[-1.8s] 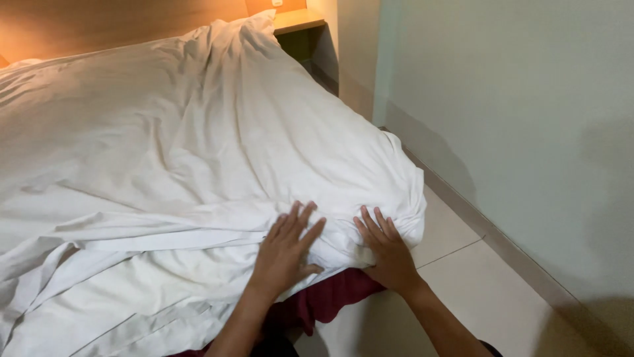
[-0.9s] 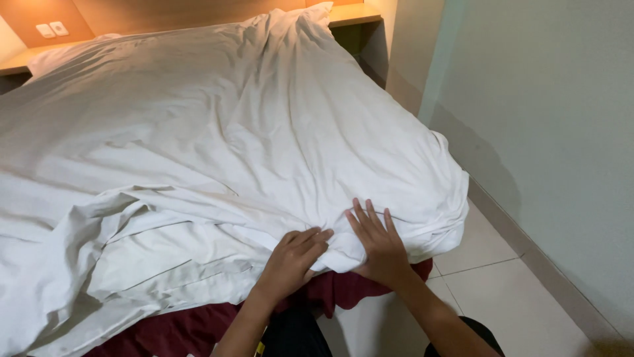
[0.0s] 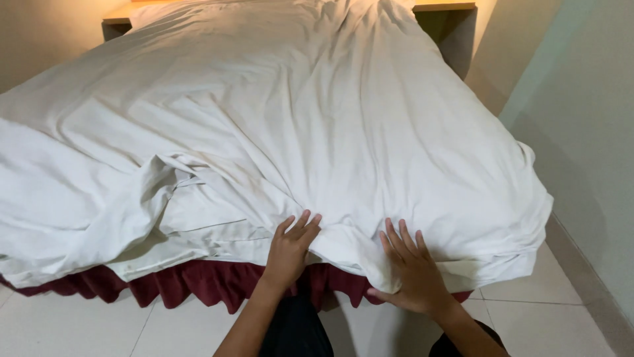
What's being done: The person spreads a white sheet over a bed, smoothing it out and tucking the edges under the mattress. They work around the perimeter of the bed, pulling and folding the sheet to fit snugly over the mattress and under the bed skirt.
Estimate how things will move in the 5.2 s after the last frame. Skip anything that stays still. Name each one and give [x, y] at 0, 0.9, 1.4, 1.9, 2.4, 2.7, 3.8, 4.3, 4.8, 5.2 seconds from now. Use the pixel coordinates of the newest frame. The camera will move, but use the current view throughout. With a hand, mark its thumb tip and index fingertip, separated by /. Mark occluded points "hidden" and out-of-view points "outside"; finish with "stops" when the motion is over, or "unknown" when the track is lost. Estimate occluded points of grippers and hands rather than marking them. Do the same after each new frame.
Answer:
white bed sheet: [272, 94] [268, 104] [286, 106] [283, 103] [260, 91] [251, 99] [230, 138] [229, 140] [201, 140] [248, 172]
left hand: [306, 241]/[318, 225] [251, 195]/[256, 184] [245, 269]/[251, 258] [275, 299]/[269, 248] [222, 186]/[205, 170] [231, 212]/[209, 193] [208, 241]/[194, 220] [204, 242]/[193, 219] [179, 245]/[183, 234] [43, 261]/[43, 253]
right hand: [375, 292]/[379, 231] [345, 256]/[321, 221] [317, 276]/[296, 228] [282, 266]/[272, 216] [273, 181]/[277, 152] [272, 198]/[278, 163] [242, 229]/[258, 202] [244, 233]/[258, 205] [235, 229]/[249, 207] [129, 221]/[137, 199]

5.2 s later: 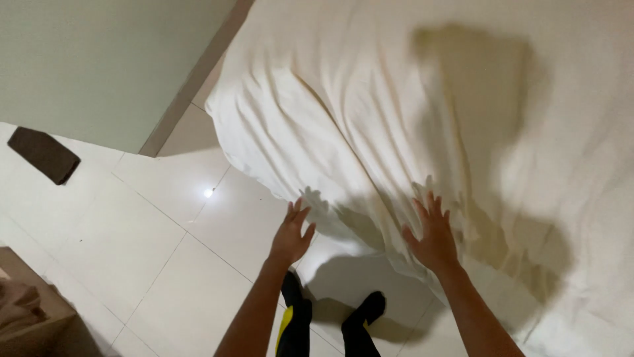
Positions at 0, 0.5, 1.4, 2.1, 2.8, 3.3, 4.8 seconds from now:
white bed sheet: [475, 109] [475, 109] [428, 78] [482, 79] [520, 101] [542, 121] [583, 117]
left hand: [314, 225]/[309, 208] [278, 170]/[271, 149] [331, 131]/[316, 105] [349, 150]/[330, 120] [398, 154]/[377, 125] [410, 165]/[411, 138] [412, 173]/[437, 130]
right hand: [404, 227]/[416, 199] [324, 170]/[329, 144] [338, 136]/[352, 116] [357, 154]/[371, 132] [405, 145]/[424, 127] [419, 182]/[444, 171] [426, 188]/[470, 183]

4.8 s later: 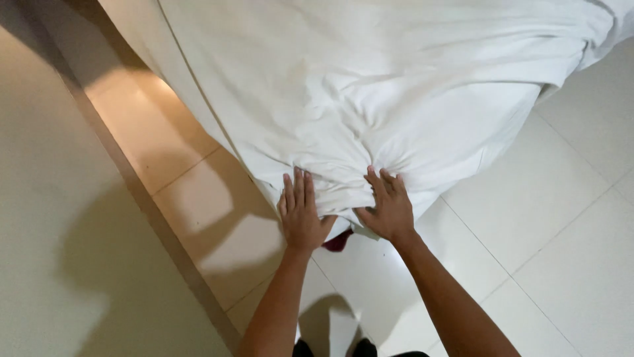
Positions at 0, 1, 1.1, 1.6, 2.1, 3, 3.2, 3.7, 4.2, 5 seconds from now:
white bed sheet: [357, 60] [329, 33] [316, 35] [287, 47] [276, 86] [296, 80] [303, 84] [277, 75] [297, 65] [314, 70]
left hand: [338, 213]/[305, 173] [311, 212]/[314, 184] [308, 218]/[316, 192] [306, 230]/[310, 210] [299, 236]/[294, 221] [272, 199]/[286, 186] [241, 211]/[262, 200] [268, 244]/[300, 242] [284, 265]/[308, 264] [300, 253]/[326, 241]
right hand: [358, 206]/[372, 167] [330, 229]/[365, 175] [337, 223]/[363, 177] [343, 210]/[353, 177] [325, 265]/[314, 242] [335, 273]/[329, 247] [324, 283]/[329, 245] [314, 288]/[335, 238] [345, 281]/[354, 252] [355, 281]/[371, 250]

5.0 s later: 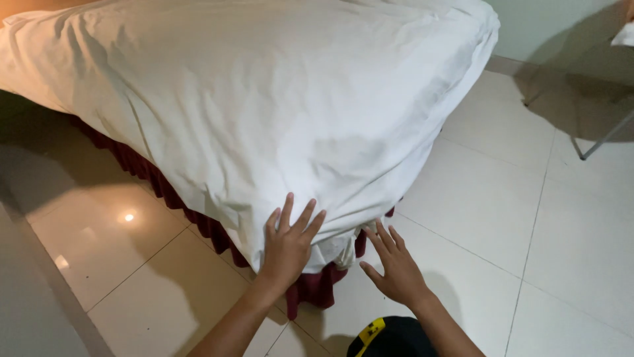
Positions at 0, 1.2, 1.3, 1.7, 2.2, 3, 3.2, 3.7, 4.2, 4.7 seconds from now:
white bed sheet: [282, 55] [314, 48] [318, 48] [324, 50] [301, 52] [294, 60] [304, 55] [295, 56] [316, 53] [315, 47]
left hand: [299, 236]/[321, 210] [371, 197]/[348, 149] [347, 186]/[347, 150] [283, 166]/[293, 136] [300, 171]/[309, 153] [315, 205]/[327, 189] [341, 223]/[349, 210] [360, 259]/[358, 246] [297, 221]/[282, 208] [301, 245]/[299, 233]
right hand: [360, 264]/[365, 225] [374, 163]/[367, 153] [373, 168]/[368, 156] [361, 182]/[362, 159] [344, 215]/[349, 185] [340, 249]/[340, 234] [357, 230]/[365, 205] [388, 256]/[363, 231] [340, 231]/[337, 196] [332, 239]/[329, 205]

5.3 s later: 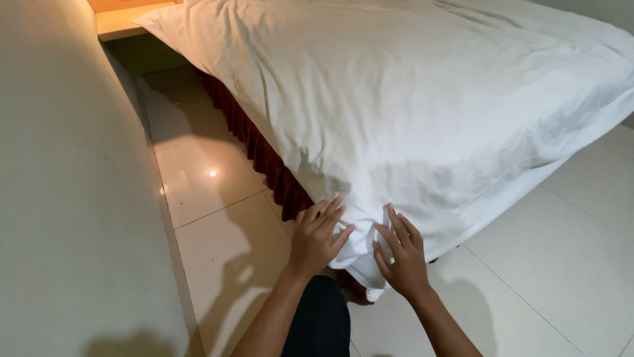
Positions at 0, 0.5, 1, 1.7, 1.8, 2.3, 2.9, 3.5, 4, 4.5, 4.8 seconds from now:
white bed sheet: [401, 58] [396, 51] [393, 49] [397, 43] [397, 40] [411, 38] [416, 41] [401, 37] [402, 38] [403, 38] [406, 32]
left hand: [350, 228]/[342, 209] [360, 211]/[368, 192] [354, 217]/[355, 205] [335, 157]/[326, 155] [329, 157]/[329, 160] [319, 155]/[309, 148] [352, 142]/[349, 138] [355, 149]/[342, 137] [366, 159]/[346, 142] [373, 142]/[371, 141] [384, 145]/[381, 140]
right hand: [376, 245]/[375, 227] [362, 240]/[383, 202] [368, 234]/[375, 204] [363, 194]/[366, 175] [364, 193]/[365, 174] [366, 194]/[368, 175] [369, 196]/[370, 176] [373, 158]/[377, 147] [394, 141]/[394, 142] stops

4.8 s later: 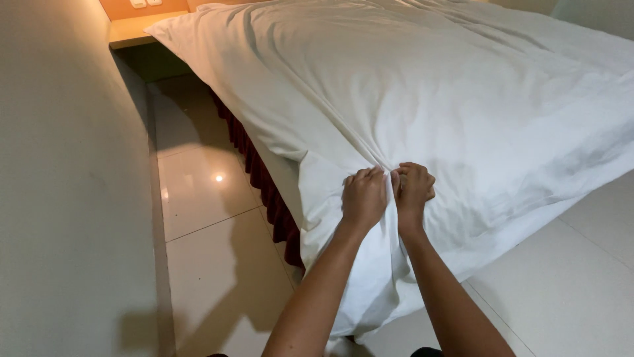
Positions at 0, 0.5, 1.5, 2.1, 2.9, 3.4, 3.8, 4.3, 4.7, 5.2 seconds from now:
white bed sheet: [411, 61] [410, 65] [414, 67] [413, 67] [407, 70] [406, 70] [388, 73] [387, 78] [376, 68] [366, 63]
left hand: [385, 176]/[383, 171] [380, 176]/[378, 169] [379, 177]/[381, 170] [341, 206]/[319, 183] [377, 207]/[368, 191] [372, 238]/[375, 228] [332, 236]/[330, 214] stops
right hand: [394, 173]/[399, 170] [392, 186]/[396, 166] [385, 181]/[380, 173] [403, 172]/[399, 160] [381, 182]/[388, 161] [334, 191]/[345, 166] [325, 199]/[339, 172] [331, 200]/[340, 177] [326, 197]/[336, 172] [304, 170]/[304, 141]

